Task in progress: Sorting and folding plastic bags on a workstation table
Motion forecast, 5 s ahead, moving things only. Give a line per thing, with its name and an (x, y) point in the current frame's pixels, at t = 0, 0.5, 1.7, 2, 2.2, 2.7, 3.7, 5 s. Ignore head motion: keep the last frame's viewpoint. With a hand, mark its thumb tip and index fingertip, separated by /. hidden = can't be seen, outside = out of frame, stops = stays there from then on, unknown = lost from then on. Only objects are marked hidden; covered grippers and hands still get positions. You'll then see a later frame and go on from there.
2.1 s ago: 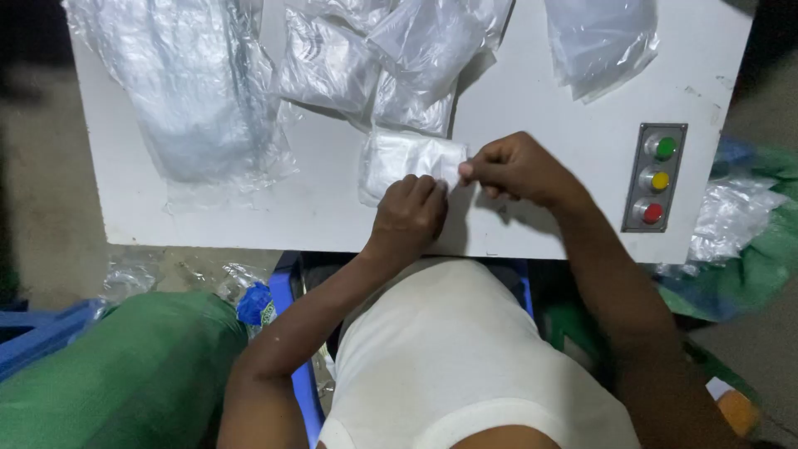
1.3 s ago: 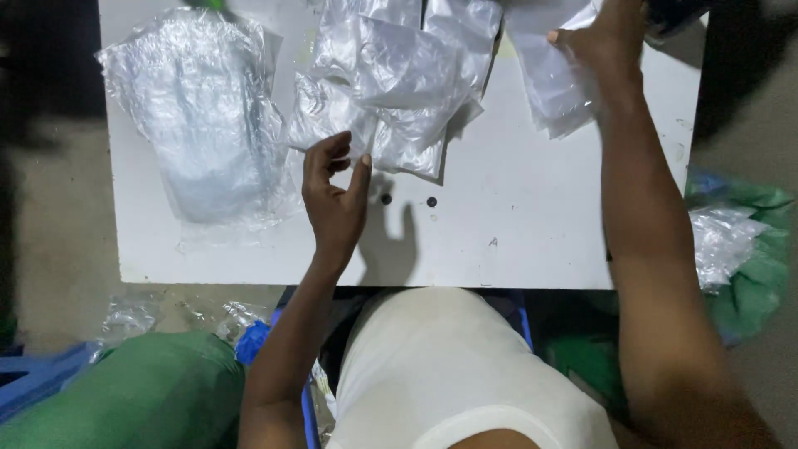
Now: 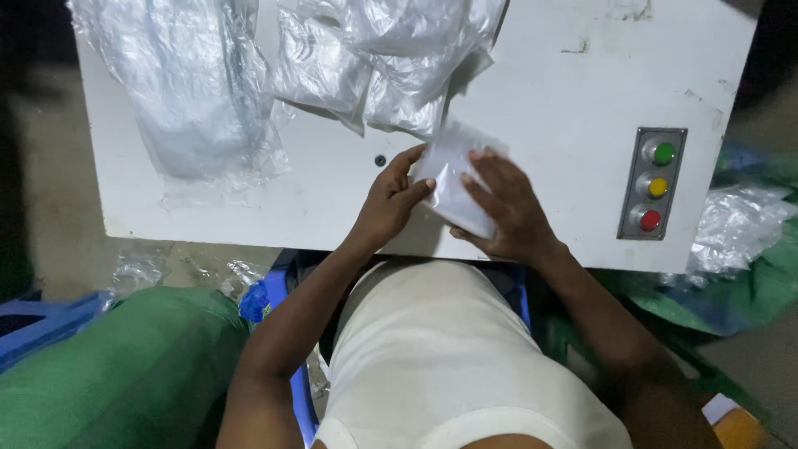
stack of translucent plastic bags: (461, 177) (427, 202) (610, 174) (484, 189) (477, 185) (463, 217) (429, 135) (487, 141)
clear plastic pouch: hidden hidden (457, 194) (446, 188) (435, 196) (411, 190) (430, 113) (476, 152)
left hand: (441, 176)/(433, 139) (442, 181)/(433, 171) (423, 143)/(442, 175) (442, 240)/(416, 174) (404, 214)/(402, 209) (389, 200)/(383, 192) (424, 170)/(425, 168) (512, 200)/(517, 173)
right hand: (446, 235)/(459, 175) (439, 203)/(466, 154) (616, 179)/(659, 165) (501, 208)/(495, 186) (503, 198)/(496, 179) (476, 209)/(478, 179) (459, 159)/(459, 141) (563, 113)/(549, 84)

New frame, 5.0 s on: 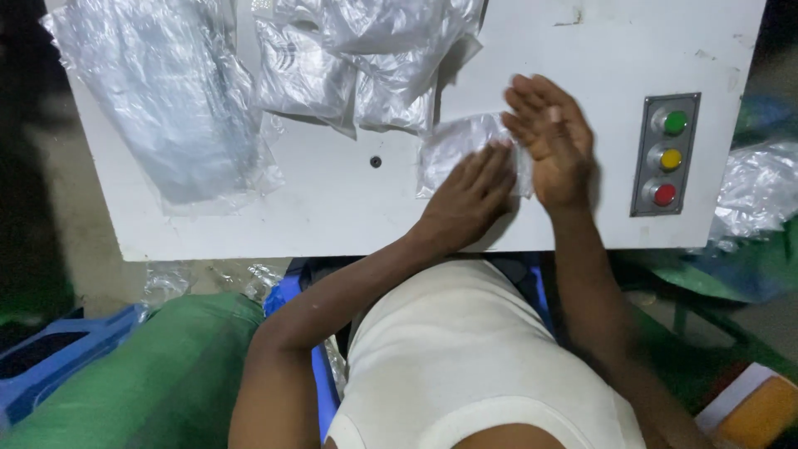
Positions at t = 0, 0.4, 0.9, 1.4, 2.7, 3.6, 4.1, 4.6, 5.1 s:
stack of translucent plastic bags: (471, 155) (477, 159) (469, 202) (465, 221) (413, 210) (346, 204) (363, 175) (439, 175) outside
clear plastic pouch: (471, 155) (477, 159) (469, 202) (465, 221) (413, 210) (346, 204) (363, 175) (439, 175) outside
left hand: (512, 200)/(514, 172) (504, 217)/(512, 197) (424, 183)/(428, 178) (447, 192)/(447, 187) (412, 207)/(401, 207) (328, 212)/(325, 223) (353, 192)/(350, 194) (422, 190)/(422, 192) (298, 45)/(250, 5)
right hand: (552, 112)/(537, 81) (540, 187)/(550, 141) (499, 195)/(526, 154) (482, 182)/(484, 175) (510, 155)/(510, 151) outside outside (438, 163)/(446, 208) outside

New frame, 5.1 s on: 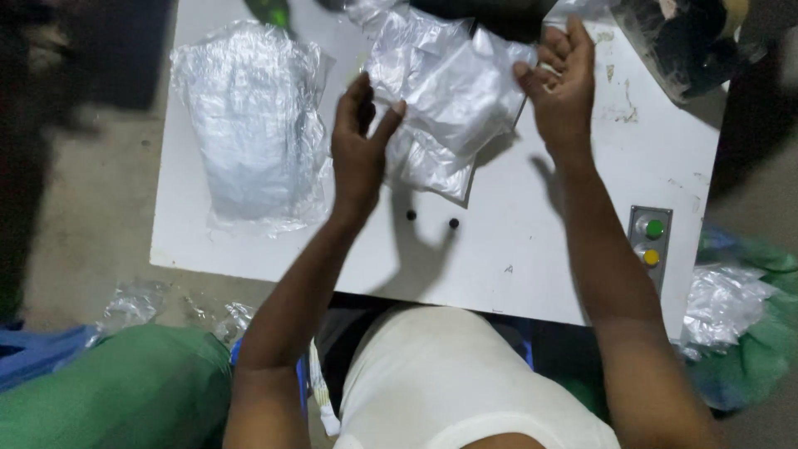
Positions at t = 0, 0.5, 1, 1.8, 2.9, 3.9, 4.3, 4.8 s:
stack of translucent plastic bags: hidden outside outside (470, 229) (454, 254) (480, 253) (504, 263) (481, 256)
clear plastic pouch: hidden hidden hidden hidden hidden (276, 158) (354, 180) (433, 254)
stack of translucent plastic bags: hidden outside outside (592, 138) stops
left hand: (401, 107)/(364, 74) outside outside (421, 180)/(429, 202) (440, 228)/(429, 197) (265, 177)/(265, 180) (369, 223)/(365, 225) (389, 229)/(420, 235)
right hand: (517, 61)/(574, 20) outside outside/(573, 7) (487, 227)/(481, 215) (449, 280)/(446, 244) (466, 275)/(477, 236) (503, 255)/(505, 272) (477, 269)/(471, 250)

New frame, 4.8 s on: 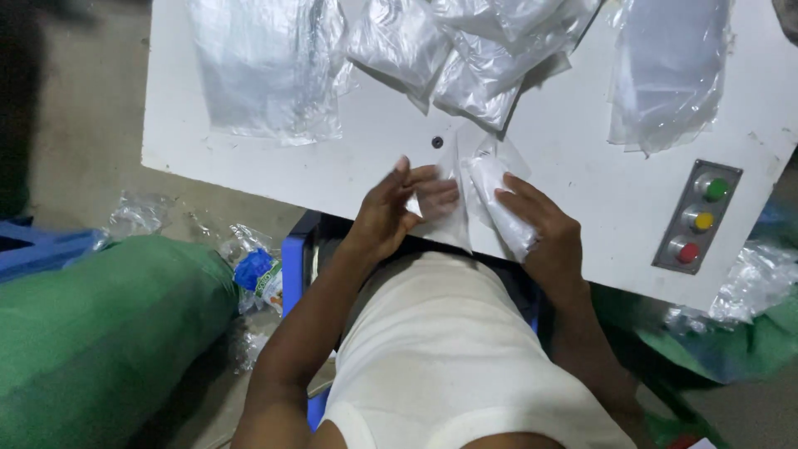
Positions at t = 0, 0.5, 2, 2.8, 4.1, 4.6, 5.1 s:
stack of translucent plastic bags: (505, 202) (536, 197) (492, 136) (491, 182) (467, 226) (465, 202) (429, 161)
clear plastic pouch: (451, 193) (438, 178) (481, 128) (491, 182) (467, 226) (465, 202) (429, 161)
left hand: (405, 159)/(439, 171) (414, 183)/(407, 183) (520, 213)/(524, 210) (517, 228)/(534, 195) (467, 201)/(455, 200) (453, 193)/(442, 197) (421, 170)/(418, 168)
right hand: (499, 216)/(496, 194) (524, 204)/(539, 175) (532, 172)/(515, 172) (547, 210)/(521, 187) (482, 201)/(491, 201) (711, 70)/(717, 62) outside

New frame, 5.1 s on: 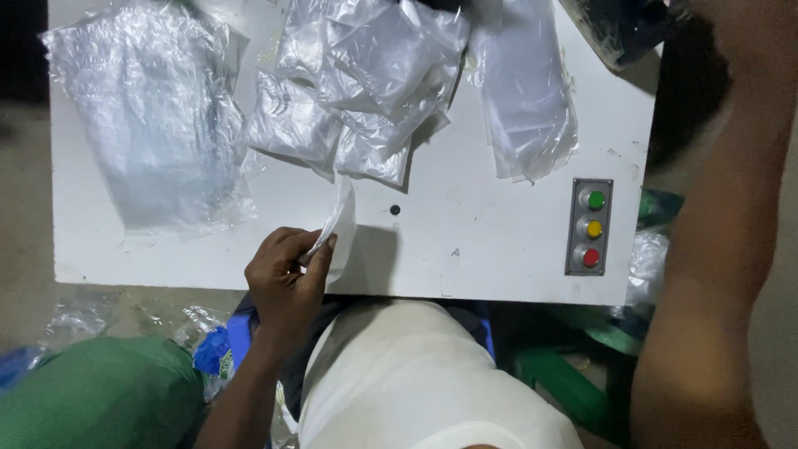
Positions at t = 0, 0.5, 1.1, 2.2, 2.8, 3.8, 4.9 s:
stack of translucent plastic bags: (334, 227) (383, 223) (401, 224) (378, 86) stops
clear plastic pouch: (334, 227) (383, 223) (401, 224) (378, 86) stops
stack of translucent plastic bags: (524, 90) (524, 90) (524, 90) (483, 155) (440, 256) (412, 242) (522, 209)
left hand: (327, 237)/(324, 236) (391, 241)/(392, 239) (359, 213)/(371, 203) (382, 240)/(371, 215) (420, 249)/(415, 248) (405, 239)/(398, 222) (330, 212)/(340, 219)
right hand: outside/(724, 5) (531, 140)/(527, 149) (420, 216)/(426, 199) (470, 158)/(485, 138) (442, 263)/(437, 252) (388, 252)/(417, 216) (486, 228)/(495, 211)

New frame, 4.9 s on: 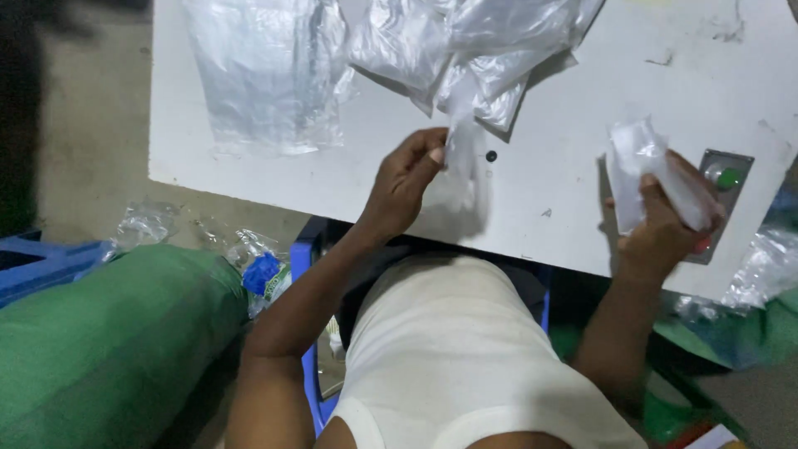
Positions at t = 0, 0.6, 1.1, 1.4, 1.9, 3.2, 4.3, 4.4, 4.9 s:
stack of translucent plastic bags: (657, 177) (515, 211) (564, 180) (531, 208) (524, 197) (466, 161) (499, 161) (496, 174) (534, 202)
clear plastic pouch: (463, 150) (478, 175) (461, 189) (459, 175) (475, 181) (455, 155) (498, 160) (495, 174) (533, 201)
left hand: (432, 150)/(437, 160) (442, 187)/(431, 158) (418, 182)/(412, 183) (444, 185)/(434, 185) (451, 179)/(447, 169) (521, 198)/(519, 196) (543, 228)/(545, 226) (543, 243)/(545, 238) (531, 226)/(551, 197)
right hand: (593, 195)/(611, 177) (538, 222)/(502, 199) (561, 188)/(574, 157) (503, 217)/(515, 184) (516, 208)/(539, 185) (490, 191)/(487, 179) (538, 174)/(529, 188) (544, 172)/(521, 180) (610, 156)/(615, 110)

